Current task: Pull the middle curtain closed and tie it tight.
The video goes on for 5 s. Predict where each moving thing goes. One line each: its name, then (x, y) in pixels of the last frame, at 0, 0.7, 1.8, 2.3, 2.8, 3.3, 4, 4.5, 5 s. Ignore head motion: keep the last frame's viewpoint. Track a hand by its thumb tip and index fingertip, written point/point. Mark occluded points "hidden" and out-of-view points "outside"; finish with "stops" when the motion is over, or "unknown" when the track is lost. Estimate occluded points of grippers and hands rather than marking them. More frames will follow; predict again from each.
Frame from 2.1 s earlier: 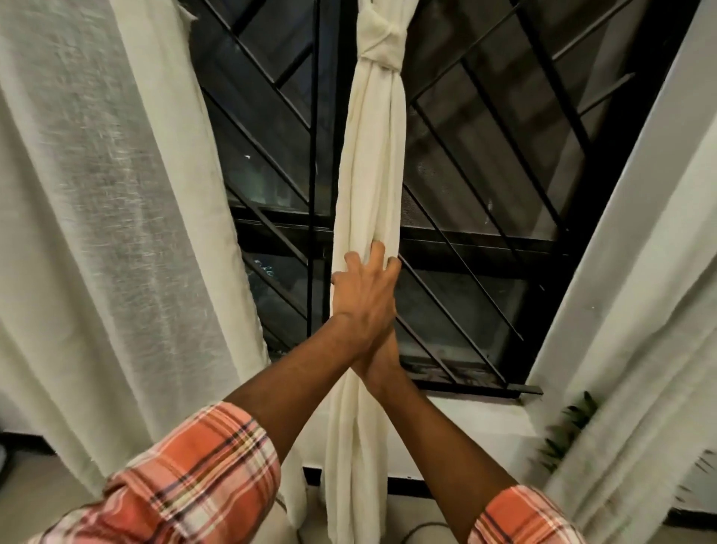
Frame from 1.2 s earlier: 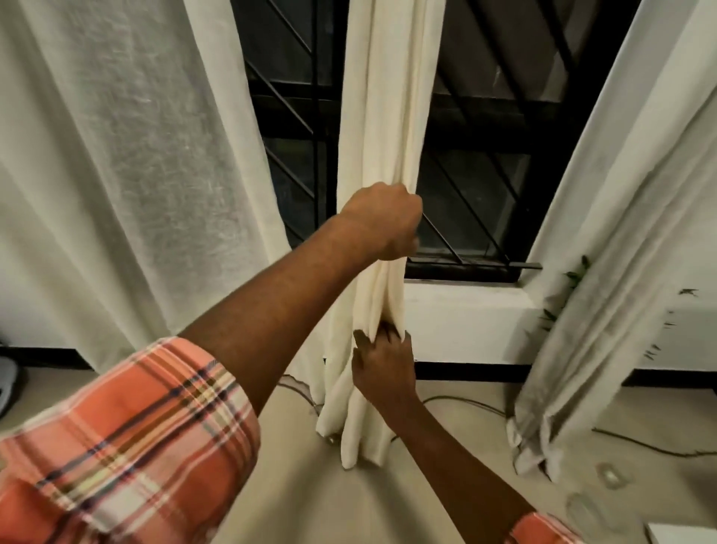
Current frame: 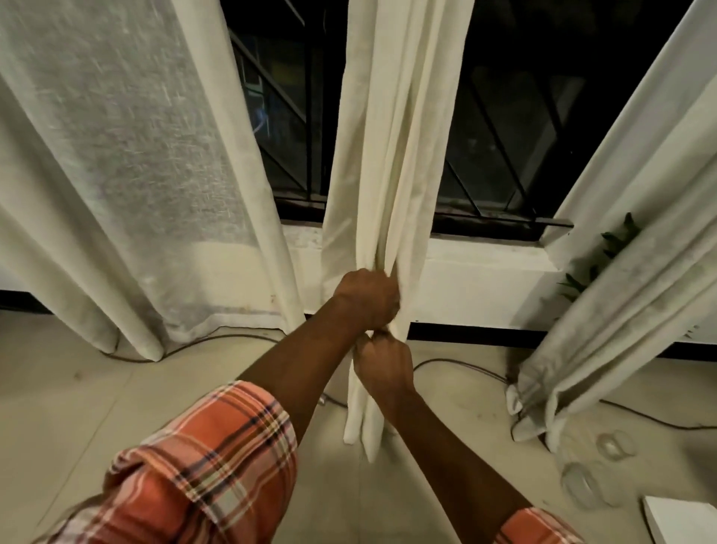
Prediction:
cream curtain: (394, 146) (394, 194) (391, 232) (394, 223) (404, 233) (398, 236) (407, 234) (414, 239) (408, 60)
left hand: (397, 300)/(383, 290) (395, 311)/(385, 299) (396, 298)/(385, 296) (405, 312)/(394, 306) (416, 325)/(397, 329) (412, 304)/(397, 313) (406, 314)/(394, 309) (395, 332)/(402, 320) (339, 381)/(351, 357)
right hand: (361, 373)/(365, 370) (362, 382)/(363, 365) (362, 401)/(372, 382) (358, 351)/(366, 331) (368, 360)/(368, 351) (352, 436)/(360, 405) (366, 330)/(366, 325) (363, 441)/(364, 416) (372, 409)/(383, 380)

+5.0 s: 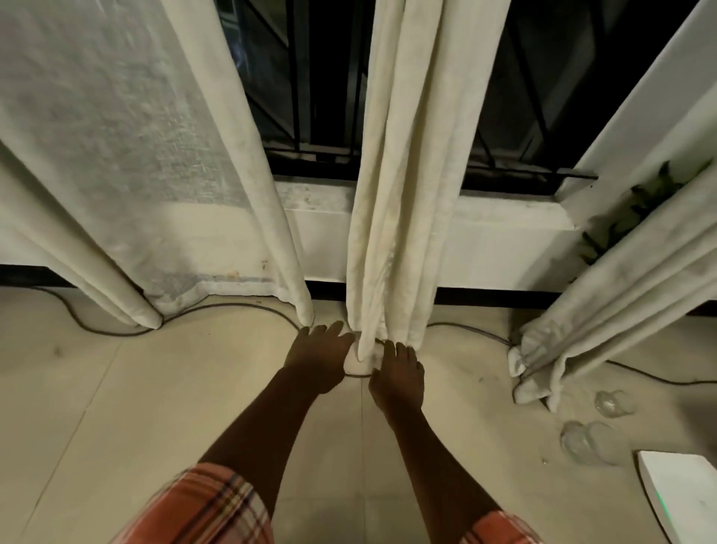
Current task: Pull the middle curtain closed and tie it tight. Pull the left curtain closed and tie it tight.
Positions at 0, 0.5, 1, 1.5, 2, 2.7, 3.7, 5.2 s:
left hand: (339, 359)/(351, 331) (308, 395)/(309, 325) (135, 364)/(101, 199) unknown
right hand: (375, 383)/(385, 352) (355, 394)/(384, 329) (313, 368)/(374, 235) unknown

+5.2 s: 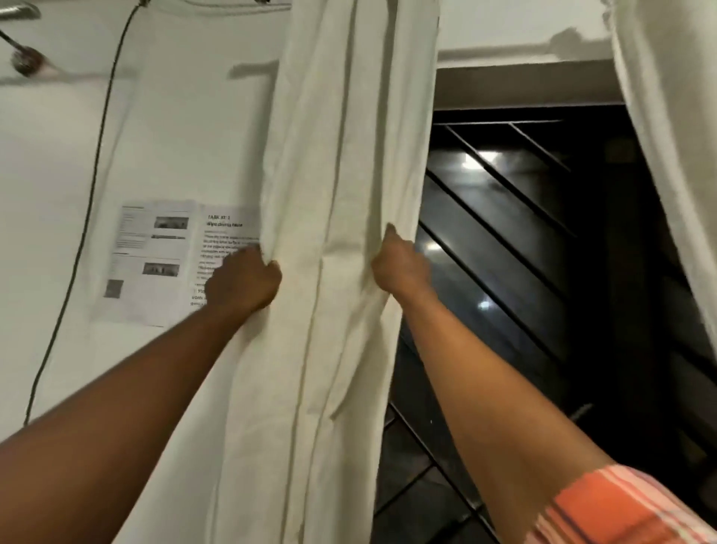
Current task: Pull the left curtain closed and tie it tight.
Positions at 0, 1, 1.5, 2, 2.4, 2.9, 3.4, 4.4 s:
cream curtain: (330, 269) (402, 300) (364, 310) (357, 308) (345, 317) (339, 322) (369, 312) (352, 284)
left hand: (273, 260)/(253, 249) (348, 273)/(330, 262) (433, 322)/(433, 321) (324, 331)/(294, 313) (347, 338)/(331, 317) (314, 335)/(271, 294) (391, 336)/(388, 312) (381, 353)/(347, 288)
right hand: (384, 255)/(388, 229) (491, 287)/(489, 282) (407, 270)/(416, 278) (407, 306)/(420, 296) (392, 293)/(407, 290) (394, 311)/(397, 306) (403, 309)/(407, 310) (360, 263)/(387, 247)

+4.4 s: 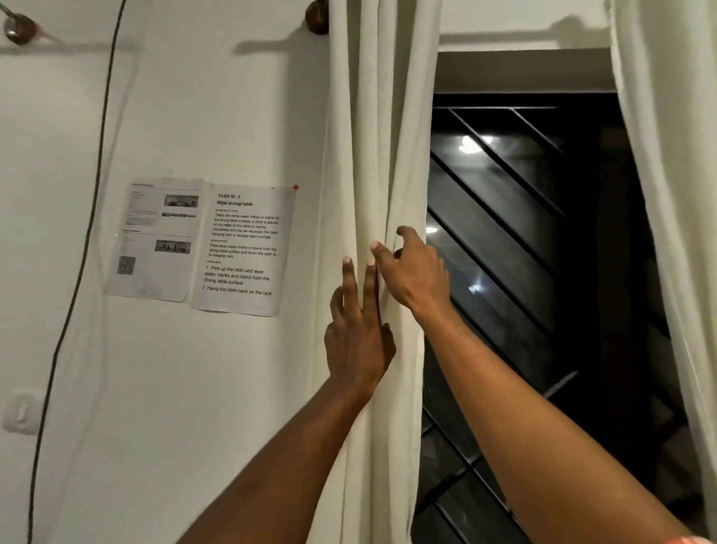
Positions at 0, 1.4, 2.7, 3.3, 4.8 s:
cream curtain: (375, 258) (371, 216) (382, 259) (369, 321) (380, 370)
left hand: (394, 323)/(366, 262) (385, 245)/(369, 236) (409, 324)/(395, 291) (369, 389)/(365, 383) (401, 298)/(403, 250)
right hand: (378, 240)/(401, 225) (355, 169)/(352, 162) (373, 204)/(379, 188) (344, 357)/(352, 352) (369, 425)/(368, 429)

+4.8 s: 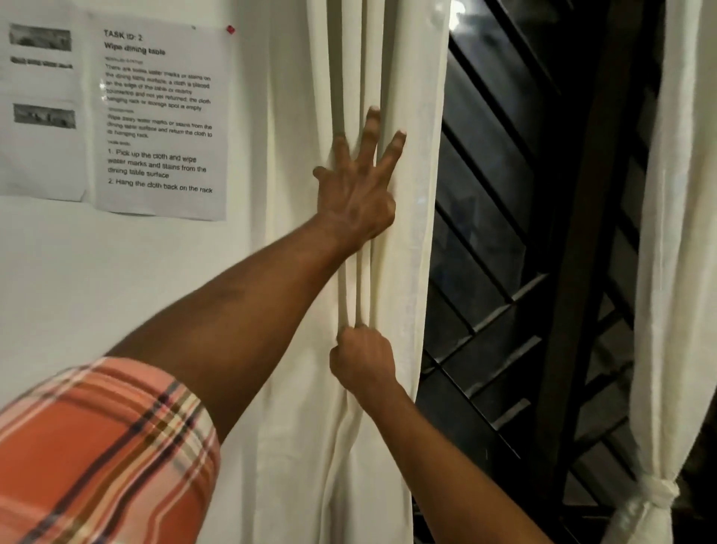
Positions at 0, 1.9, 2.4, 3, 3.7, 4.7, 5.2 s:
cream curtain: (358, 280) (342, 387) (338, 410) (323, 430) (337, 428) (337, 415) (352, 414)
cream fabric tie strap: hidden hidden hidden hidden (359, 486) (259, 543) (306, 491)
left hand: (389, 194)/(397, 128) (355, 464)/(344, 473) (373, 500)/(364, 494) (368, 501)/(313, 426) (355, 513)/(339, 482) (334, 512)/(336, 490) (319, 512)/(290, 455)
right hand: (348, 339)/(347, 343) outside (338, 461)/(365, 430) (334, 499)/(338, 484) (356, 493)/(357, 467) (309, 503)/(311, 477) (321, 484)/(324, 465)

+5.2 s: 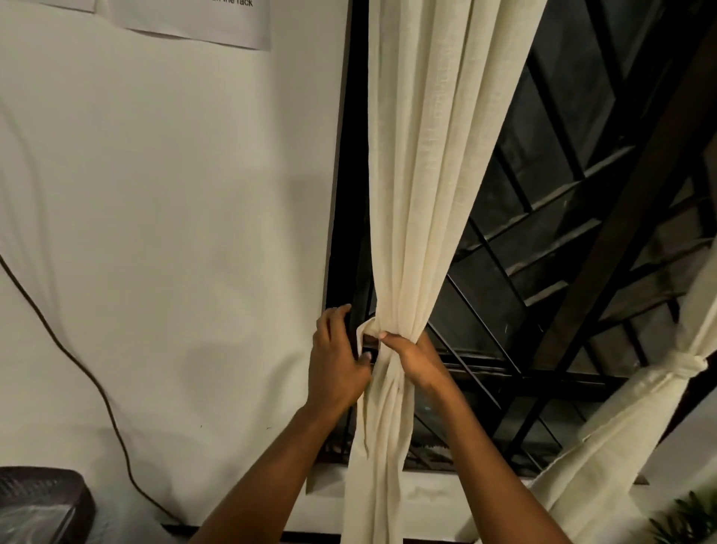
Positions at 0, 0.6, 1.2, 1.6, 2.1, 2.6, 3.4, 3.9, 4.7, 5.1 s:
cream curtain: (409, 275) (397, 270) (385, 270) (383, 270) (391, 274) (398, 271) (402, 272) (406, 280) (390, 278) (395, 280)
cream fabric tie strap: (364, 334) (368, 342) (390, 343) (398, 339) (408, 334) (387, 346) (354, 340) (356, 339) (378, 348) (394, 345)
left hand: (373, 351)/(347, 307) (371, 343)/(376, 339) (380, 360)/(373, 323) (394, 351)/(367, 305) (389, 345)/(385, 326) (392, 349)/(392, 328) (349, 330)/(299, 280) (344, 333)/(354, 339) (396, 370)/(391, 341) (379, 381)/(383, 349)
right hand: (377, 330)/(381, 315) (379, 310)/(391, 317) (374, 335)/(371, 326) (374, 339)/(373, 347) (413, 328)/(408, 322) (397, 331)/(386, 314) (373, 341)/(379, 311) (382, 352)/(385, 312) (371, 323)/(386, 328) (395, 348)/(390, 325)

